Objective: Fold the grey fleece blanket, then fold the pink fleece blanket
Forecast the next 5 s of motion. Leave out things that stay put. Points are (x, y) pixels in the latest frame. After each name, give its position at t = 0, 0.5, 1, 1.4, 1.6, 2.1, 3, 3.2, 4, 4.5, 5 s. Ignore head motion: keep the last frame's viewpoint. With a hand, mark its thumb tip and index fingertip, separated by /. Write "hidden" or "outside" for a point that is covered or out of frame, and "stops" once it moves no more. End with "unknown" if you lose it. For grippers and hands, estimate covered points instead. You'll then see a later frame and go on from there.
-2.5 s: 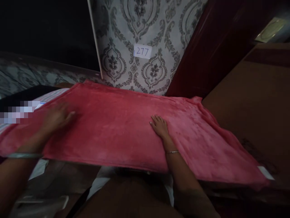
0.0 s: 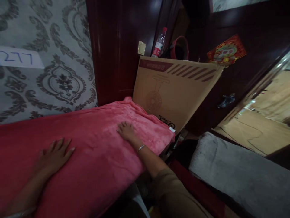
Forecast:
pink fleece blanket: (77, 156) (77, 156) (92, 141) (95, 135) (97, 131) (97, 131) (99, 130) (98, 132) (45, 184) stops
right hand: (117, 131)/(118, 125) (133, 127)/(134, 123) (141, 112)/(142, 112) (140, 113)/(143, 113) (145, 109)/(143, 108) (144, 109)/(143, 109) (137, 108)/(135, 106) (131, 110)/(131, 107) (125, 111)/(127, 109) (124, 128)/(126, 123) (125, 128)/(126, 123)

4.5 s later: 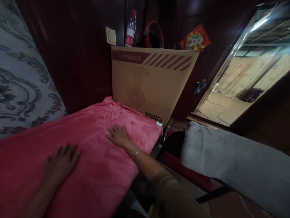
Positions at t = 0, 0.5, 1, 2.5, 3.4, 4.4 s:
left hand: (78, 151)/(76, 146) (81, 171)/(81, 159) outside/(82, 206) outside outside outside
right hand: (107, 136)/(108, 130) (108, 136)/(108, 130) (109, 138)/(109, 132) (62, 209)/(51, 200) outside outside

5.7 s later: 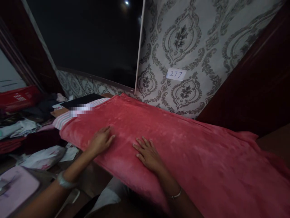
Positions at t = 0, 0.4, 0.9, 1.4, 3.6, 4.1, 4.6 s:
left hand: (113, 135)/(113, 128) (114, 132)/(112, 124) (88, 126)/(89, 122) (94, 124)/(93, 125) (103, 120)/(101, 119) (100, 121)/(100, 123) (96, 122)/(96, 118)

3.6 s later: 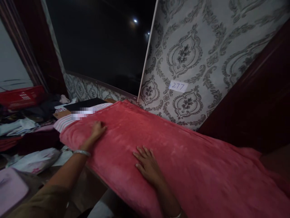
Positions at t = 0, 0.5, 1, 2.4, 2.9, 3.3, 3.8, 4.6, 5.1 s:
left hand: (105, 125)/(103, 124) (102, 126)/(102, 127) (99, 127)/(99, 123) unknown
right hand: (136, 164)/(133, 153) (136, 164)/(133, 153) (136, 163)/(134, 152) (142, 155)/(141, 145) (150, 169)/(150, 155) (146, 199)/(144, 179) (163, 159)/(157, 154) (154, 167)/(155, 154) (180, 169)/(185, 158)

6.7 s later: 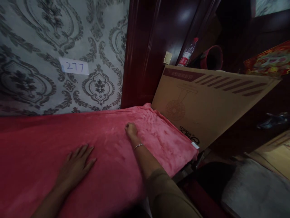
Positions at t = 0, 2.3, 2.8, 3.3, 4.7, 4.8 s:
right hand: (126, 128)/(125, 127) (143, 135)/(145, 127) (166, 132)/(170, 129) (170, 141)/(172, 135) (159, 144)/(161, 138) (157, 141)/(160, 136)

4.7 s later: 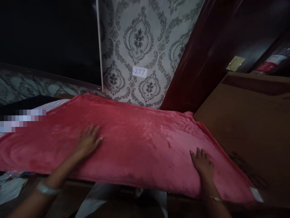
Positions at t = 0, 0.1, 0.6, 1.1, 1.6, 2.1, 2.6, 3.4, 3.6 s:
left hand: (108, 134)/(105, 125) (117, 132)/(115, 123) (121, 128)/(117, 122) (83, 136)/(76, 128) (99, 121)/(95, 117) (41, 138)/(32, 135) (27, 144)/(15, 143) (104, 142)/(107, 130) (122, 141)/(125, 129)
right hand: (193, 152)/(198, 149) (192, 149)/(197, 147) (157, 132)/(158, 128) (157, 133)/(159, 129) (158, 134)/(159, 129) (158, 134)/(159, 130) (158, 133)/(159, 129) (154, 132)/(153, 127) (139, 139)/(138, 130)

